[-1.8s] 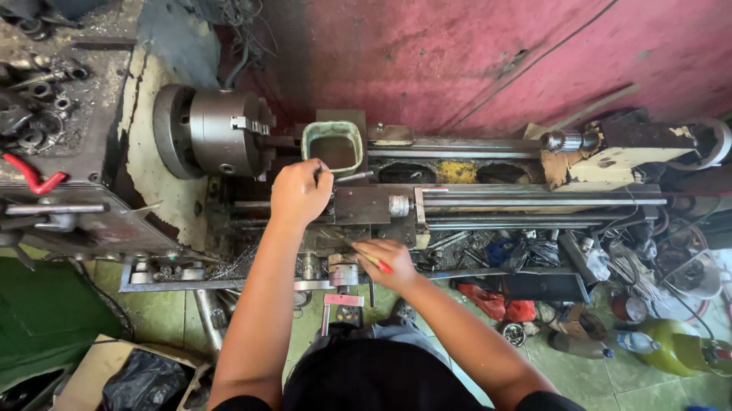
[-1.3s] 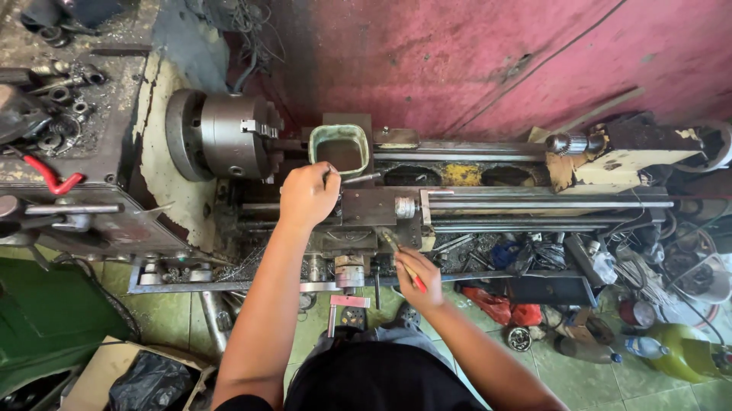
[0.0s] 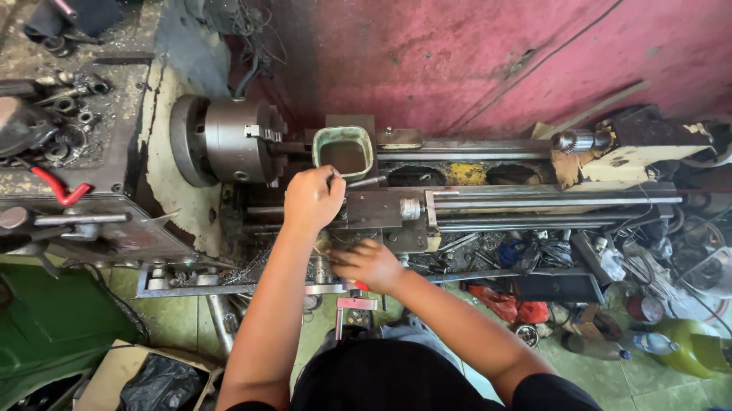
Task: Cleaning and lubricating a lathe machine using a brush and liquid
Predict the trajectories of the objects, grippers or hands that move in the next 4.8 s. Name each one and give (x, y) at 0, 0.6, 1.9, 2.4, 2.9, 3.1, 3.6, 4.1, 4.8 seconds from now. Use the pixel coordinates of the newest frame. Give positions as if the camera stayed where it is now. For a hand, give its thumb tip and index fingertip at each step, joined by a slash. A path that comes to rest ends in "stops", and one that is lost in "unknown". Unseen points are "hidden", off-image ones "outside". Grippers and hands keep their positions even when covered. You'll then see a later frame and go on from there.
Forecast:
paintbrush with red-tipped wooden handle: (339, 264) (340, 262) (426, 255) (427, 248) (444, 254) (439, 246) (443, 257) (446, 254) (453, 255)
left hand: (337, 179)/(337, 184) (338, 179)/(337, 187) (336, 176)/(336, 183) (336, 179)/(334, 186) (338, 175)/(338, 181) (337, 177)/(340, 182) (362, 188)/(350, 176) (428, 231)/(437, 186) (434, 208)/(430, 203)
right hand: (338, 276)/(333, 269) (339, 272)/(334, 268) (421, 255)/(417, 249) (421, 246)/(418, 243) (439, 256)/(435, 251) (432, 248)/(428, 241) (435, 257)/(433, 253) (446, 255)/(442, 249) (452, 254)/(448, 249)

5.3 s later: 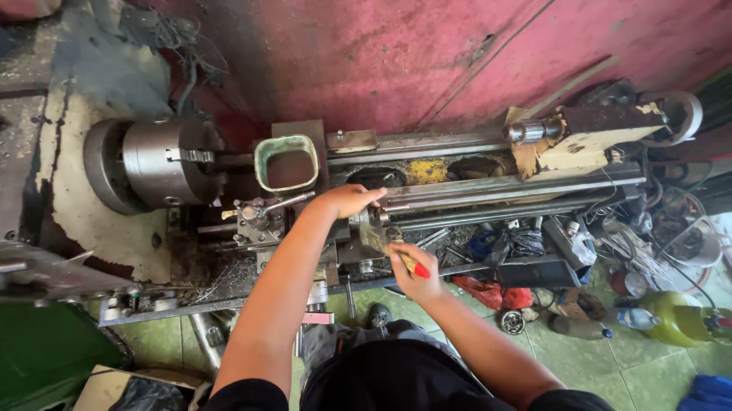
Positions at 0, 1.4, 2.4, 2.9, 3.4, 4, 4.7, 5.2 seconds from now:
paintbrush with red-tipped wooden handle: (397, 252) (395, 238) (401, 260) (403, 264) (413, 265) (415, 265) (396, 256) (369, 245)
left hand: (387, 190)/(380, 207) (387, 212)/(376, 214) (390, 211)/(375, 212) (387, 223)/(373, 217) (379, 215)/(374, 204) (405, 191)/(380, 203) (383, 183)/(380, 195) (376, 165)/(379, 190)
right hand: (392, 254)/(387, 248) (396, 235)/(389, 232) (397, 257)/(393, 255) (397, 263)/(393, 259) (410, 263)/(404, 259) (408, 264)/(404, 259) (390, 262)/(387, 254) (369, 258)/(361, 245)

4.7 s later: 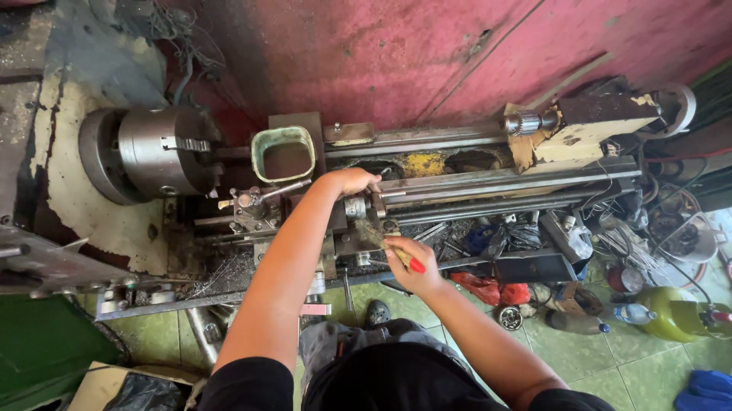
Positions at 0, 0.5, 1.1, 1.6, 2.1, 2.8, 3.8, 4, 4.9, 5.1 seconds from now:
paintbrush with red-tipped wooden handle: (391, 247) (364, 235) (367, 234) (369, 239) (369, 252) (365, 231) (369, 250) (369, 239) (378, 234) (377, 241)
left hand: (378, 175)/(376, 188) (371, 157)/(375, 182) (366, 158)/(379, 183) (366, 165)/(385, 184) (386, 156)/(385, 197) (395, 196)/(375, 203) (382, 166)/(381, 184) stops
right hand: (385, 252)/(382, 244) (364, 248)/(356, 235) (372, 249)/(357, 238) (374, 254)/(358, 245) (371, 266)/(362, 256) (366, 242)/(352, 232) (372, 266)/(361, 256) (369, 252)/(359, 241) (369, 238)/(365, 224) (372, 247)/(368, 236)

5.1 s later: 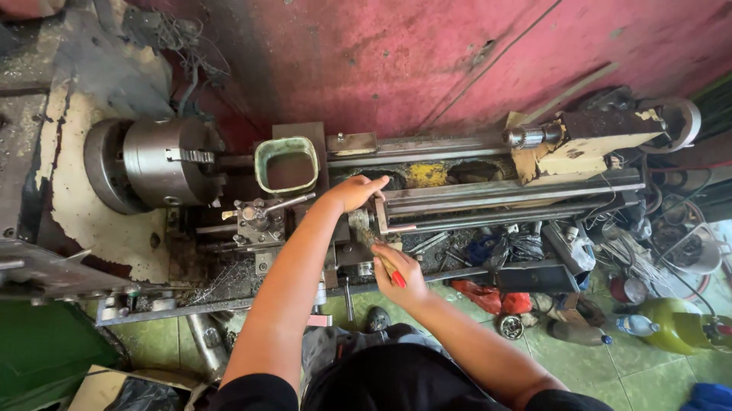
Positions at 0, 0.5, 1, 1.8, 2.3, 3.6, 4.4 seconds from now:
left hand: (386, 175)/(380, 198) (389, 186)/(380, 199) (389, 200)/(382, 201) (387, 192)/(384, 195) (386, 195)/(383, 200) (385, 189)/(384, 202) (387, 208)/(381, 217)

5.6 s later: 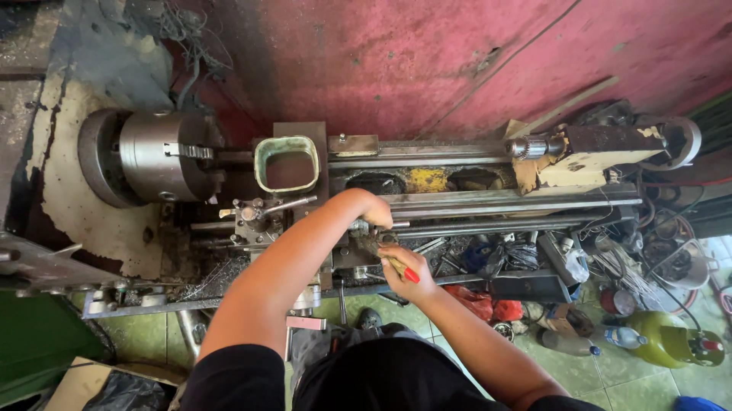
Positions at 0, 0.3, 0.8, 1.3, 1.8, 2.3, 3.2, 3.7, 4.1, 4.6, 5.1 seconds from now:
paintbrush with red-tipped wooden handle: (389, 259) (390, 263) (428, 274) (439, 233) (434, 218) (438, 230) (378, 264) (374, 268) (378, 246) (384, 261) (367, 242)
left hand: (384, 233)/(377, 230) (398, 241)/(386, 225) (397, 235)/(394, 216) (388, 215)/(384, 226) (388, 230)/(387, 223) (379, 248)/(381, 241) (383, 182)/(381, 204) (387, 191)/(384, 204) (374, 184)/(387, 206) (381, 197)/(388, 211) (366, 185)/(388, 202)
right hand: (384, 259)/(378, 252) (384, 263)/(377, 256) (425, 270)/(420, 269) (445, 230)/(439, 231) (441, 214)/(436, 214) (440, 228)/(436, 228) (380, 281)/(369, 276) (372, 281)/(365, 276) (365, 250)/(360, 244) (375, 263)/(371, 259) (360, 254)/(357, 252)

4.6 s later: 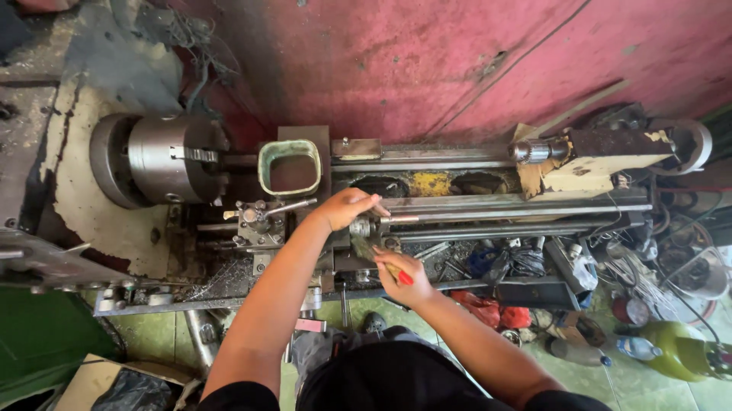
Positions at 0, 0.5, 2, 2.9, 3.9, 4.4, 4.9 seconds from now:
paintbrush with red-tipped wooden handle: (383, 261) (366, 242) (387, 258) (395, 269) (398, 229) (386, 262) (396, 237)
left hand: (381, 198)/(388, 212) (365, 185)/(388, 203) (393, 219)/(391, 216) (384, 244)/(384, 215) (388, 186)/(388, 201) (392, 182)/(384, 206) (386, 190)/(380, 204)
right hand: (375, 264)/(371, 260) (358, 254)/(355, 252) (382, 263)/(380, 259) (388, 274)/(385, 271) (388, 225)/(382, 222) (379, 264)/(378, 261) (397, 233)/(394, 233)

